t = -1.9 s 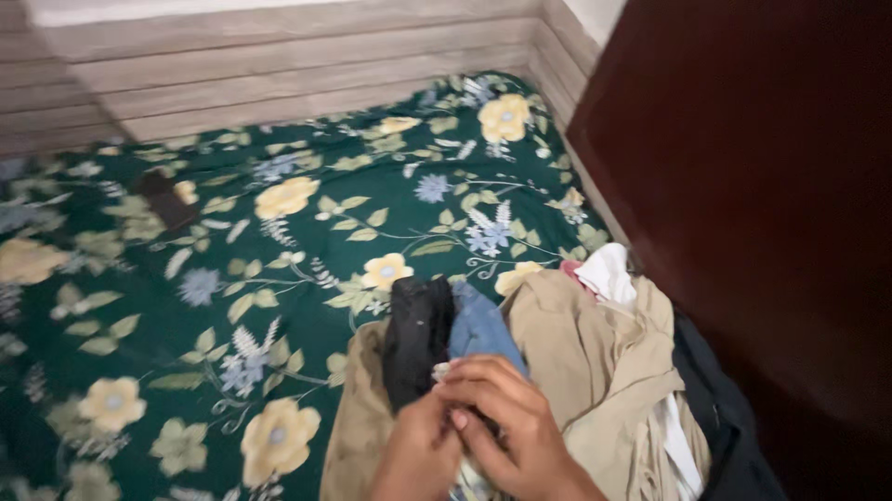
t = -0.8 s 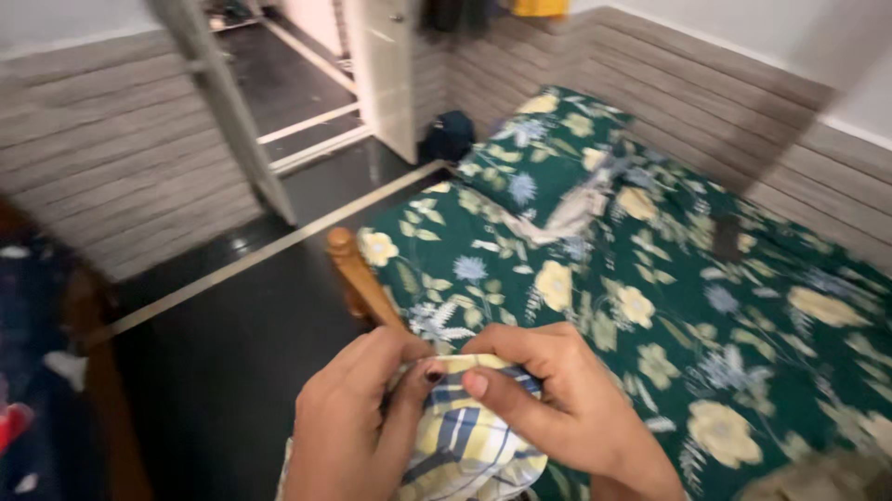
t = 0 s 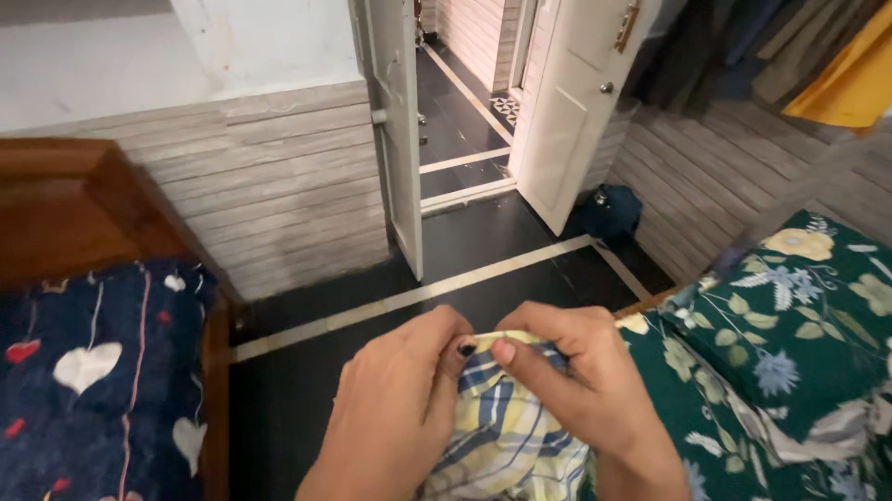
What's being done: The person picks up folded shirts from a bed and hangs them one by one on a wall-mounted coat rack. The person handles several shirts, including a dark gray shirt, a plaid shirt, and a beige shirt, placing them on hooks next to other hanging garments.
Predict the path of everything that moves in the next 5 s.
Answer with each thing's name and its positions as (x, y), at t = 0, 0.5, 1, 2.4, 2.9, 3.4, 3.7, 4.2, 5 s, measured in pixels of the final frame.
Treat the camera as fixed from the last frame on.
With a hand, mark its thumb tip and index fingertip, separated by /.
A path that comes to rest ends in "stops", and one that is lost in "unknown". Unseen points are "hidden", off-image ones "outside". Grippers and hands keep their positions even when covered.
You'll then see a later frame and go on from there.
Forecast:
yellow and blue plaid shirt: (505, 431) (458, 160) (531, 67) outside outside outside outside outside outside
left hand: (458, 347)/(459, 345) (463, 126)/(463, 100) (527, 45)/(545, 20) outside outside unknown
right hand: (496, 343)/(498, 354) (480, 119)/(477, 133) (541, 52)/(548, 44) outside outside outside outside outside outside

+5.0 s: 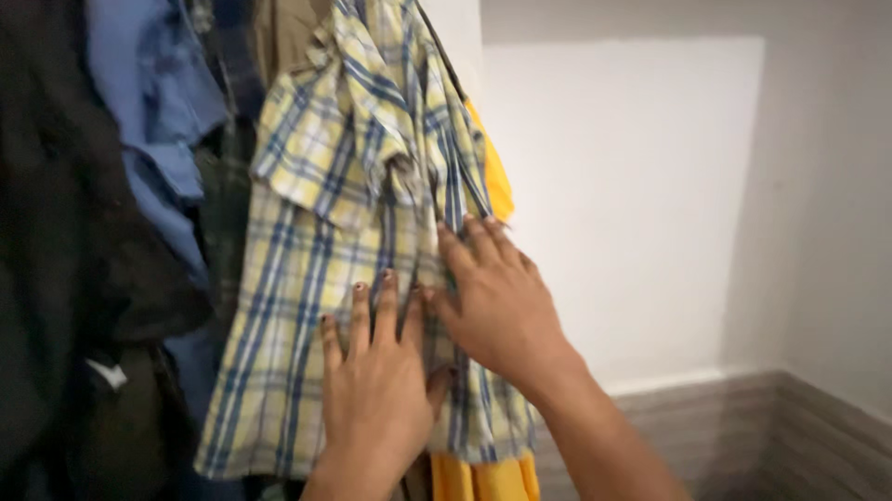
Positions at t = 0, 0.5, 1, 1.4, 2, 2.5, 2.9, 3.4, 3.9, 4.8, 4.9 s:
left hand: (444, 370)/(418, 280) outside/(479, 456) outside unknown
right hand: (431, 290)/(448, 230) outside/(518, 440) outside unknown

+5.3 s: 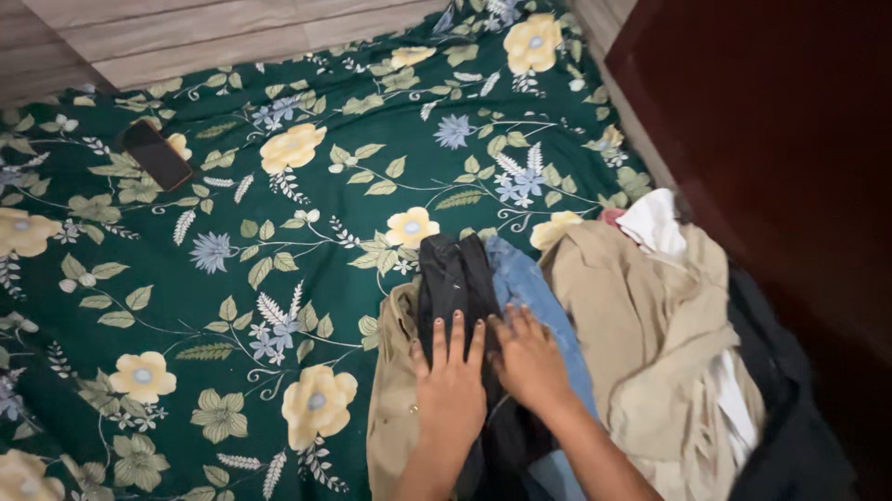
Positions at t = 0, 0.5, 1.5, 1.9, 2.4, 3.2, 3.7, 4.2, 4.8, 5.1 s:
black track pants with neon green piping: (481, 348) (493, 391) (486, 471) outside outside hidden hidden hidden hidden hidden
left hand: (478, 367)/(478, 321) (481, 348)/(486, 307) (452, 436)/(472, 393) outside outside unknown
right hand: (494, 357)/(495, 318) (492, 323)/(495, 318) (488, 438)/(502, 436) outside outside unknown

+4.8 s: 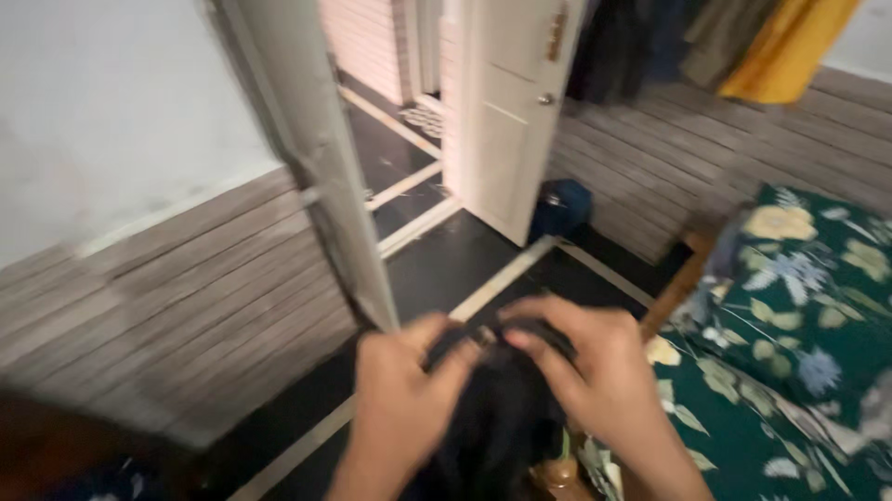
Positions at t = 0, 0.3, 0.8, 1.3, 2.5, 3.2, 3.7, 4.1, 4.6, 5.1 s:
black track pants with neon green piping: (488, 417) (477, 228) (538, 84) outside outside outside outside outside outside outside
left hand: (483, 341)/(469, 334) (475, 165)/(466, 175) (540, 38)/(530, 50) outside outside outside outside outside outside outside
right hand: (515, 336)/(512, 316) (499, 165)/(505, 159) (552, 46)/(557, 44) outside outside unknown

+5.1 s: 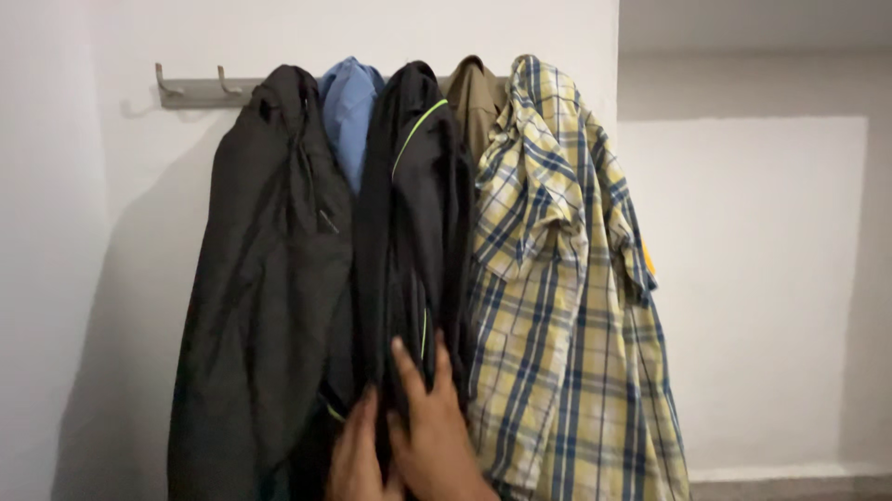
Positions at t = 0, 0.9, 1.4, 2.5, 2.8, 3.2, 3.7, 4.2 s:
left hand: (393, 442)/(366, 386) outside unknown
right hand: (394, 415)/(398, 341) outside unknown

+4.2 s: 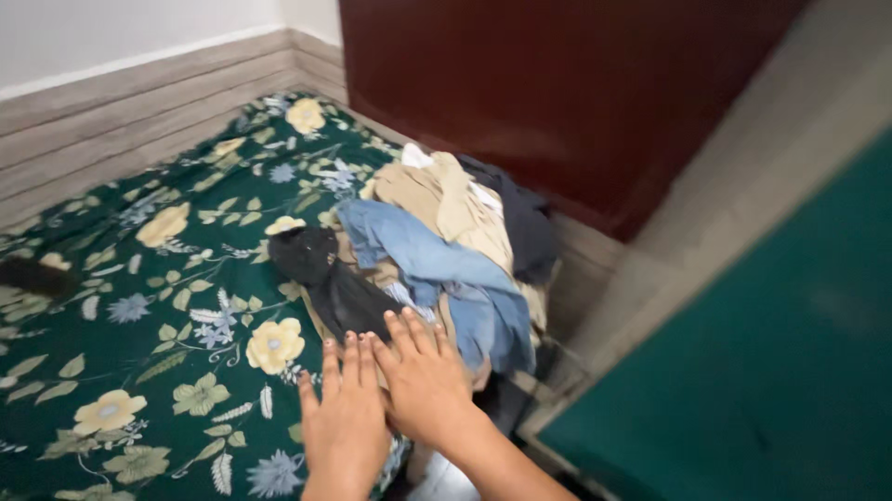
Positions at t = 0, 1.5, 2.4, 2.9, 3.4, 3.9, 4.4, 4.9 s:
faded black jeans: (341, 292) (341, 292) (318, 273) (313, 242) (206, 441) outside hidden hidden
left hand: (374, 407)/(362, 335) (289, 248)/(272, 226) (288, 247)/(288, 225) (280, 192)/(278, 195) (130, 440)/(73, 471) unknown
right hand: (376, 390)/(373, 334) (291, 253)/(280, 236) (313, 247)/(302, 244) (296, 186)/(288, 184) (205, 442)/(74, 414) unknown

